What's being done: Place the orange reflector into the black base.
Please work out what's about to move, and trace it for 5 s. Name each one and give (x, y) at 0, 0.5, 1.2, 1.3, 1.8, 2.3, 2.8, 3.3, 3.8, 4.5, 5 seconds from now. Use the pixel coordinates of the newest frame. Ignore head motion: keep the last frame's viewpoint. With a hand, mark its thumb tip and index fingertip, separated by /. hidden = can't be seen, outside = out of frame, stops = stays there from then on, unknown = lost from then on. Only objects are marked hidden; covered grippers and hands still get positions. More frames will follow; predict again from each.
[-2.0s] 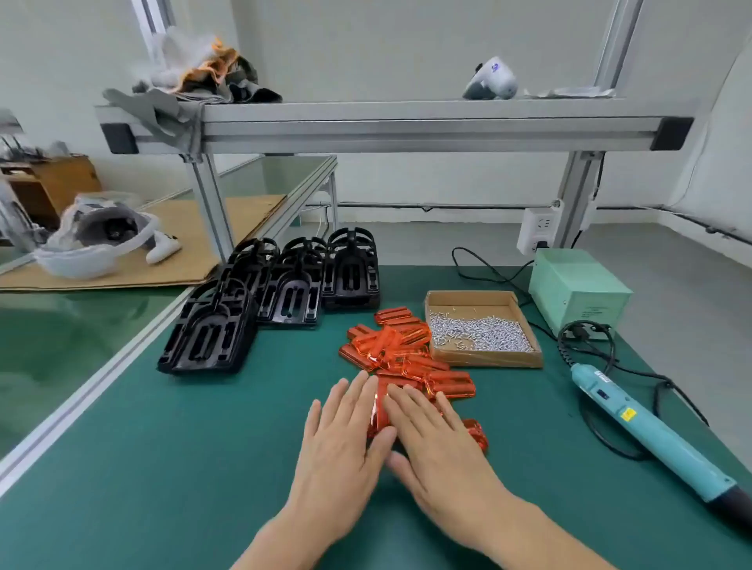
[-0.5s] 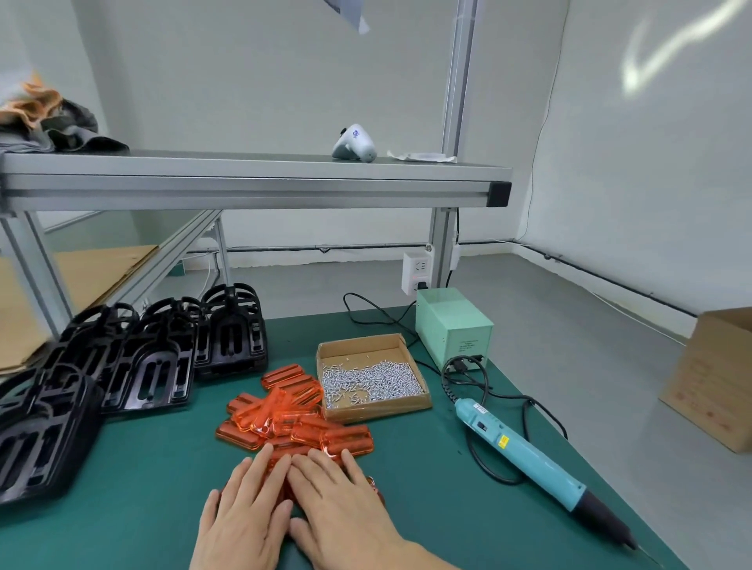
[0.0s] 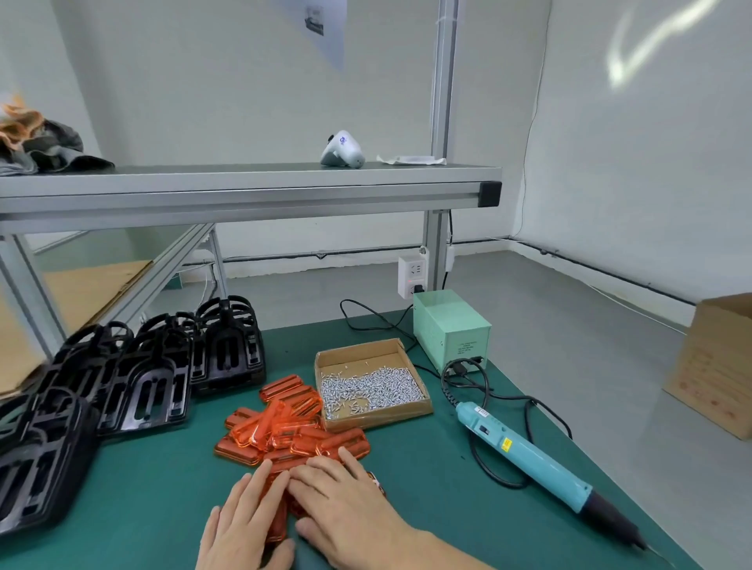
black plastic base: (28, 458) (28, 458) (28, 458) (28, 458) (12, 451) (234, 468) outside (270, 557) (280, 554) (282, 528) (280, 547)
orange reflector: (375, 483) (375, 483) (375, 483) (375, 483) (375, 483) (375, 483) (375, 483) (375, 483) (375, 483) (386, 442) (307, 523)
left hand: (286, 518)/(268, 435) (277, 493)/(288, 438) (125, 450)/(91, 414) (81, 443)/outside (51, 463)/outside (255, 529)/(274, 467) (234, 511)/(219, 474) (226, 507)/(218, 501) (242, 497)/(229, 473) outside/(256, 459) outside/(264, 462)
right hand: (279, 478)/(266, 434) (302, 504)/(288, 461) (296, 506)/(291, 481) (298, 501)/(296, 482) (297, 489)/(293, 478) (240, 556)/(251, 466) (320, 512)/(296, 532) (502, 456)/(497, 404) (471, 449)/(466, 405) (382, 462)/(371, 425) (304, 549)/(290, 498)

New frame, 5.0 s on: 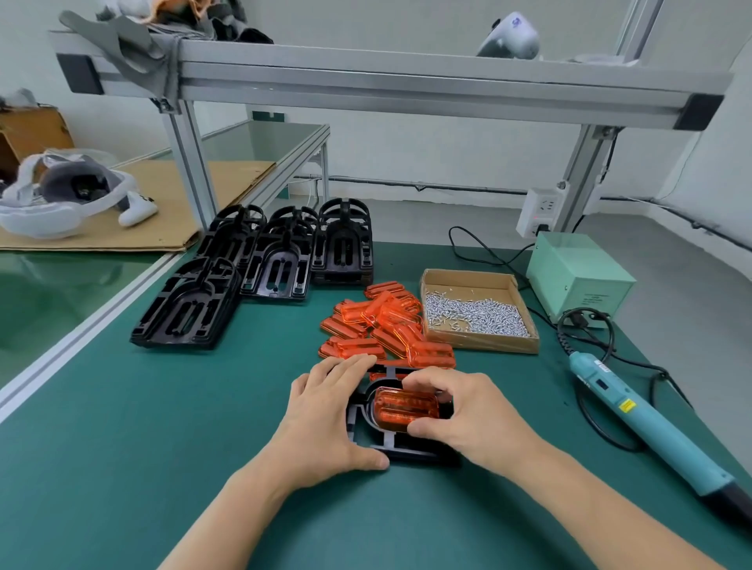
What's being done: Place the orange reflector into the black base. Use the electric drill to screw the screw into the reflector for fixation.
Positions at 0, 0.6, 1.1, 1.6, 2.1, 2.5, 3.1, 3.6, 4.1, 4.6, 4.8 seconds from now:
black plastic base: (385, 417) (391, 414) (394, 408) (394, 410) (404, 422) stops
orange reflector: (405, 409) (416, 411) (416, 403) (414, 407) (422, 404) stops
teal electric drill: (658, 433) (658, 433) (658, 433) (658, 433) (658, 433) (638, 415) (650, 409) (724, 275) (636, 257) (617, 263) (613, 268)
left hand: (392, 461)/(377, 347) (400, 450)/(385, 360) (396, 436)/(383, 361) (392, 437)/(382, 361) (407, 376)/(405, 340) (467, 310)/(475, 313) (452, 319)/(452, 322) (447, 293)/(457, 293) (432, 365)/(436, 352) (434, 373)/(438, 356) (432, 375)/(434, 359)
right hand: (404, 426)/(397, 383) (416, 418)/(409, 392) (436, 407)/(427, 382) (430, 413)/(425, 382) (495, 393)/(489, 365) (629, 427)/(630, 395) (635, 436)/(636, 414) (637, 303)/(660, 278) (605, 225)/(621, 226) (595, 232)/(618, 229) (596, 234)/(618, 232)

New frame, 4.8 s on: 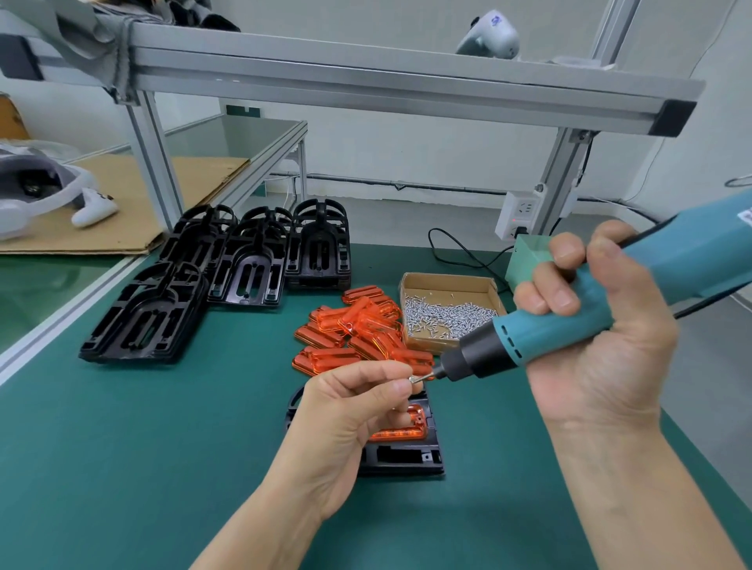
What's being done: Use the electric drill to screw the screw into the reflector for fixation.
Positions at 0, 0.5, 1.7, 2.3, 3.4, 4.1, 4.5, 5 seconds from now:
black plastic base: (378, 447) (378, 447) (364, 426) (364, 426) (364, 426) (364, 428) (379, 437) (379, 437)
teal electric drill: (611, 291) (617, 296) (555, 299) (489, 299) (469, 310) (471, 323) (449, 287) (457, 292)
small silver screw: (414, 380) (416, 381) (425, 408) (422, 414) stops
left hand: (411, 396)/(414, 377) (417, 400)/(421, 382) (431, 506)/(432, 416) (413, 472)/(432, 422) (422, 460)/(431, 424) (421, 462)/(427, 427) (449, 283)/(431, 245) (471, 276)/(450, 232)
right hand: (584, 247)/(608, 246) (586, 252)/(611, 248) (483, 297)/(507, 283) (434, 306)/(447, 301) (409, 331)/(425, 330) (404, 331)/(419, 323) (382, 299)/(402, 286) (395, 299)/(408, 289)

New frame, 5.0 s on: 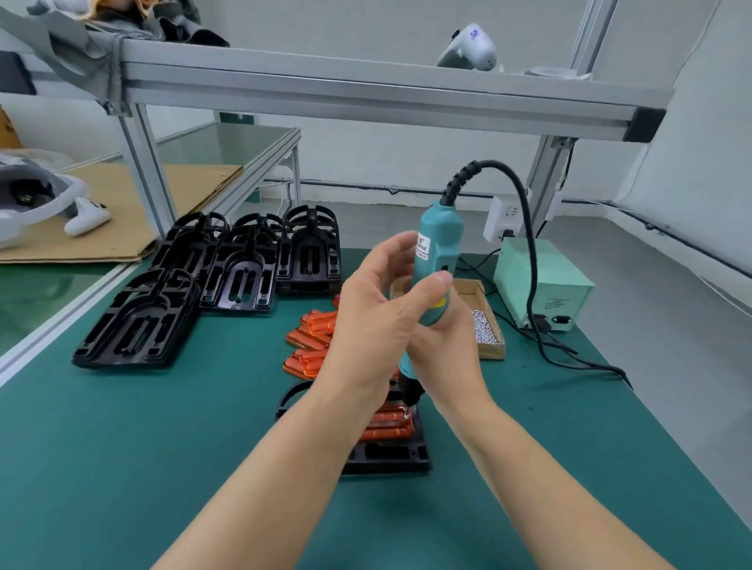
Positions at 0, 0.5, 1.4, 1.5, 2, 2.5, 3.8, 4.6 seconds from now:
teal electric drill: (429, 294) (445, 305) (591, 282) (587, 282) (568, 294) (564, 300) (545, 300) (543, 314)
left hand: (448, 278)/(429, 237) (407, 469)/(410, 425) (416, 317)/(420, 320) (423, 320)/(430, 321) (416, 328)/(421, 328) (424, 325)/(424, 327) (386, 385)/(384, 368) (384, 393)/(383, 377)
right hand: (379, 302)/(391, 292) (387, 316)/(404, 327) (533, 259)/(556, 263) (527, 260)/(553, 265) (514, 274)/(537, 278) (510, 279)/(530, 283) (534, 246)/(550, 255) (521, 271)/(539, 276)

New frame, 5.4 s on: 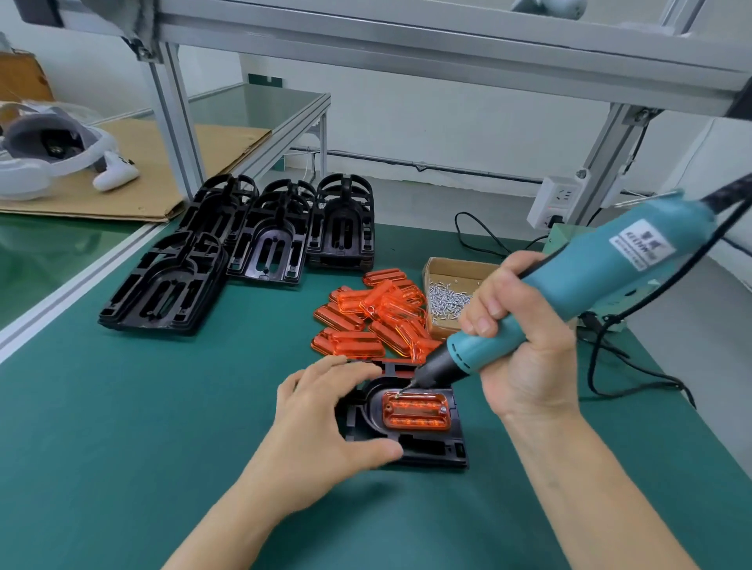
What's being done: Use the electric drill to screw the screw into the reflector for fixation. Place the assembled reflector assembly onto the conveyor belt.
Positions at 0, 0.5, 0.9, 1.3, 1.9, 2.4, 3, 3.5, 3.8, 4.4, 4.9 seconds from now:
black plastic base: (394, 416) (396, 416) (397, 417) (395, 417) (392, 417) (390, 413) (392, 414) (393, 415) (392, 416) (382, 419) (375, 408)
teal electric drill: (562, 291) (483, 287) (442, 280) (448, 285) (534, 262) (585, 343) (575, 392) (574, 394) (579, 387) stops
small silver screw: (397, 394) (390, 404) (389, 406) (388, 407) (389, 409) (389, 409) (389, 409) (389, 409) (389, 409) (388, 410) (379, 394)
left hand: (408, 459)/(395, 371) (400, 449)/(385, 361) (398, 450)/(385, 361) (398, 450)/(386, 363) (397, 450)/(386, 368) (395, 453)/(387, 374) (393, 453)/(388, 380) (396, 457)/(390, 379) (386, 467)/(358, 349) (355, 443)/(331, 357) (337, 419)/(296, 351)
right hand: (484, 279)/(511, 273) (412, 297)/(430, 288) (385, 297)/(396, 290) (384, 303)/(405, 310) (472, 251)/(492, 254) (564, 295)/(563, 317) (582, 342)/(604, 353) (570, 343)/(591, 341) (435, 364)/(431, 325) (398, 396)/(397, 354) (396, 391)/(399, 357)

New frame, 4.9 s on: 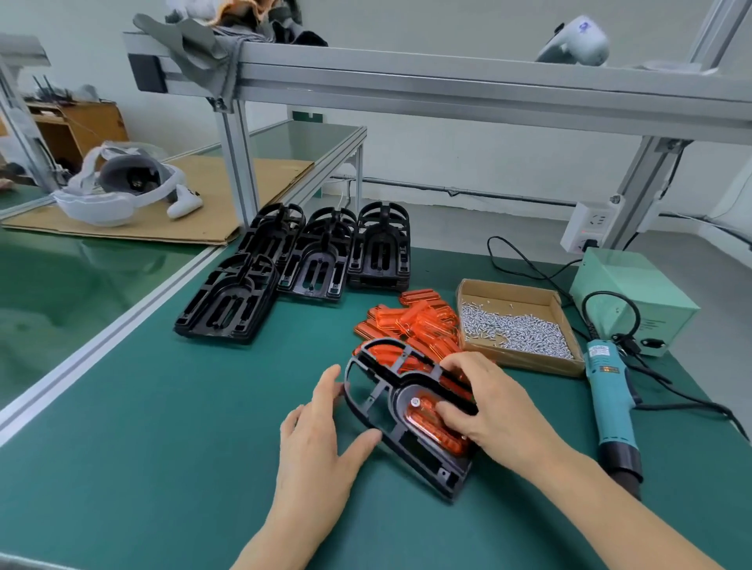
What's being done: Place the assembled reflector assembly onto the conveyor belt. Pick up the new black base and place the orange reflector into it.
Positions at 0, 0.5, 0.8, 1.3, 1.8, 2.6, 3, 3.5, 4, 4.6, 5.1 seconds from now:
black plastic base: (411, 416) (345, 335) (237, 316) (74, 332) outside outside stops
orange reflector: (437, 424) (355, 354) (246, 331) (80, 343) (3, 346) (5, 357) stops
black plastic base: (229, 299) (229, 299) (229, 299) (229, 299) (229, 299) (229, 299) (229, 299) (232, 293) (237, 287) (306, 332) (367, 437)
small silver screw: hidden (367, 375) (260, 350) hidden hidden hidden hidden hidden hidden hidden hidden
small silver screw: (415, 403) (344, 329) (229, 312) hidden hidden hidden hidden hidden hidden hidden hidden
left hand: (377, 424)/(341, 359) (330, 344)/(293, 303) (214, 325)/(170, 294) (61, 347)/outside outside outside (157, 289)/(136, 261) (197, 297)/(201, 288) (203, 312)/(182, 278) (275, 316)/(235, 292) (353, 382)/(349, 355)
right hand: (431, 401)/(434, 370) (367, 329)/(373, 301) (279, 334)/(278, 288) (125, 333)/(119, 299) (66, 356)/(45, 348) (77, 345)/(72, 302) (191, 312)/(199, 266) (240, 321)/(264, 283) (255, 316)/(270, 271) (340, 332)/(338, 292) (407, 411)/(384, 375)

